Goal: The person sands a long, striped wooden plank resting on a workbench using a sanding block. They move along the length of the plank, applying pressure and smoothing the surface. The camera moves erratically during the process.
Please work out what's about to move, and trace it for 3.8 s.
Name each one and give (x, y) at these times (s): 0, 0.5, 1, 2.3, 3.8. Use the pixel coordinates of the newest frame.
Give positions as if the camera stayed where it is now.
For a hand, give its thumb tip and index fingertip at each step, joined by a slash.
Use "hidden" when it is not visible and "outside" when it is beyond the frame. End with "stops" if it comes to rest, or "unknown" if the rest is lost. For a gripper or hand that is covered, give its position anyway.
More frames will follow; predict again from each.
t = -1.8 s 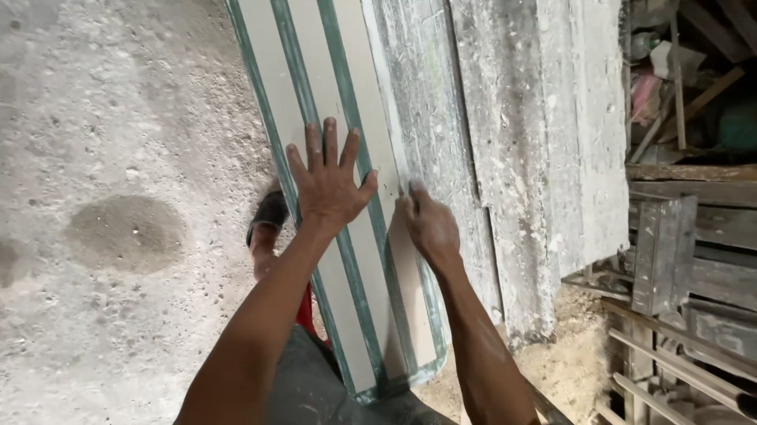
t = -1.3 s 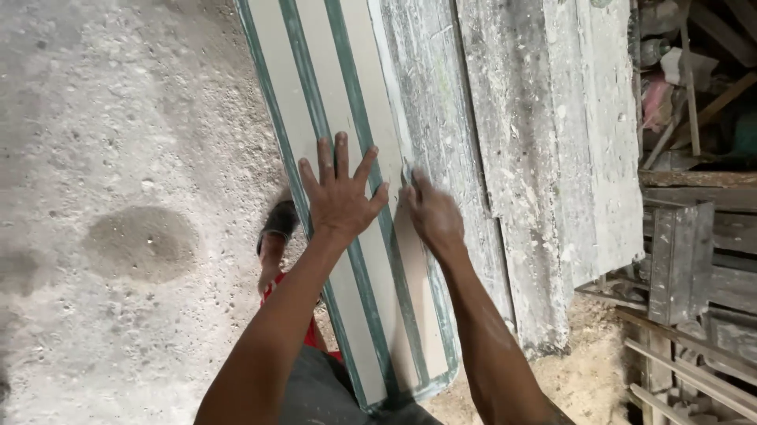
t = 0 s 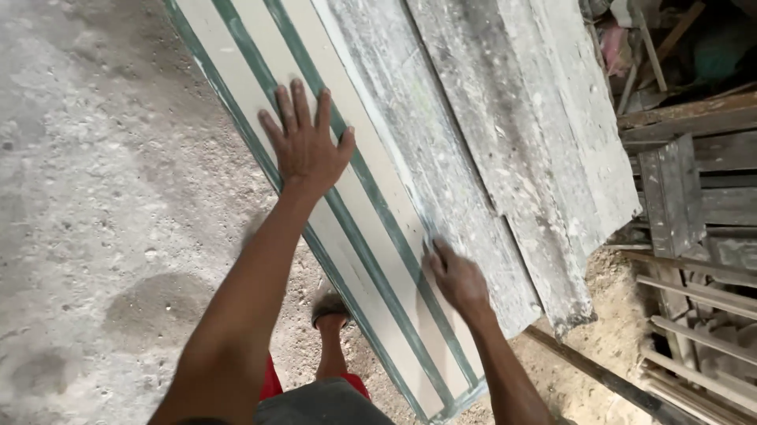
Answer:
small gray sanding block: (434, 244) (418, 224) (420, 196) (422, 214) (407, 174)
left hand: (345, 132)/(322, 91) (350, 130)/(329, 85) (355, 133)/(334, 88) (359, 152)/(336, 113) (374, 168)/(349, 124)
right hand: (424, 254)/(430, 242) (408, 233)/(419, 223) (414, 213)/(421, 208) (412, 216)/(420, 205) (406, 188)/(412, 175)

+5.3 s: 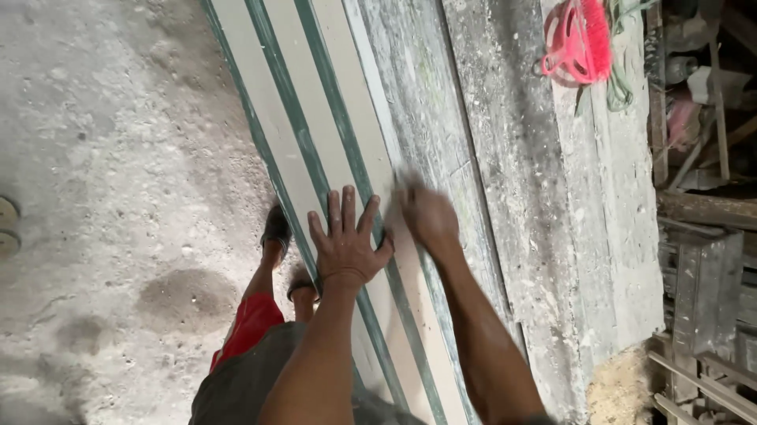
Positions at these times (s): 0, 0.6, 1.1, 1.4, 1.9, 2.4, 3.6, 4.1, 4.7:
small gray sanding block: (407, 181) (393, 168) (390, 154) (393, 166) (404, 197) (392, 179) (370, 79) (374, 74) (351, 70)
left hand: (386, 234)/(374, 196) (381, 229)/(370, 194) (381, 225)/(369, 187) (383, 220)/(369, 183) (346, 108)/(318, 63) (345, 101)/(318, 56) (340, 117)/(316, 69) (343, 117)/(318, 68) (342, 126)/(313, 76)
right hand: (396, 196)/(406, 187) (391, 192)/(398, 179) (382, 172)/(389, 161) (381, 174)/(390, 170) (397, 205)/(405, 193) (376, 183)/(389, 172) (369, 104)/(381, 98) (368, 85)/(378, 80) (341, 83)/(356, 71)

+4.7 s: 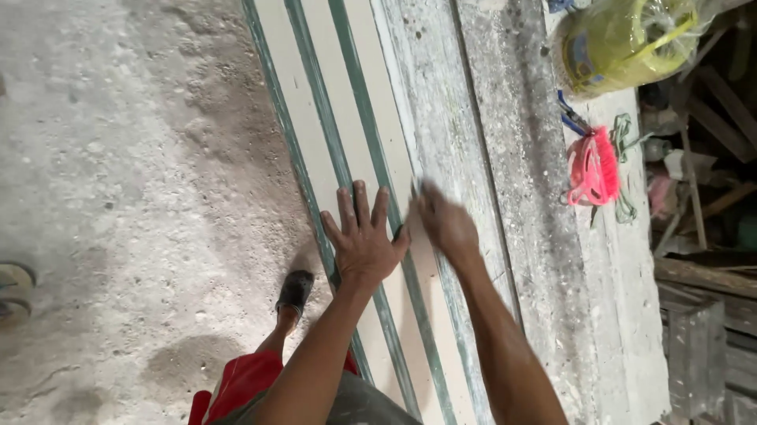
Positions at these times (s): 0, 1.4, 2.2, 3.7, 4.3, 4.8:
small gray sanding block: (421, 189) (419, 166) (416, 178) (403, 188) (382, 109) (377, 119)
left hand: (404, 229)/(384, 188) (417, 252)/(401, 219) (368, 128)/(336, 85) (361, 149)/(332, 105) (359, 162)/(331, 119) (355, 160)/(326, 117)
right hand: (415, 201)/(422, 187) (410, 184)/(417, 171) (410, 193)/(416, 177) (393, 202)/(402, 193) (372, 129)/(383, 117) (370, 139)/(385, 136)

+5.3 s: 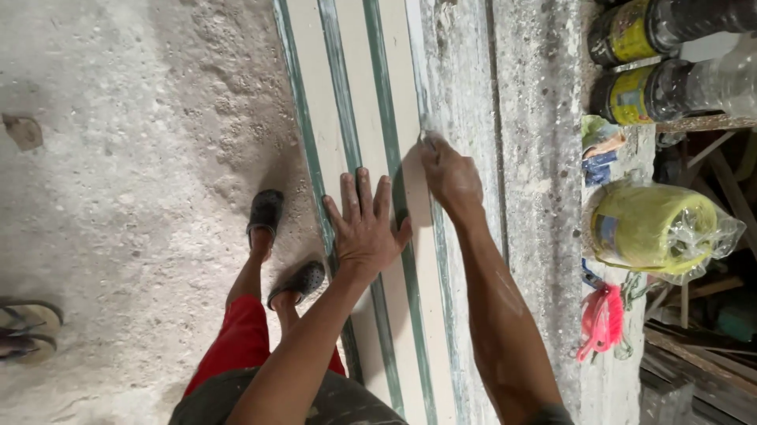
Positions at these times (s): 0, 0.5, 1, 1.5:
small gray sanding block: (429, 142) (426, 139) (448, 242) (449, 292)
right hand: (415, 159)/(424, 145) (418, 167)/(427, 156) (436, 250)/(443, 239) (454, 285)/(448, 275)

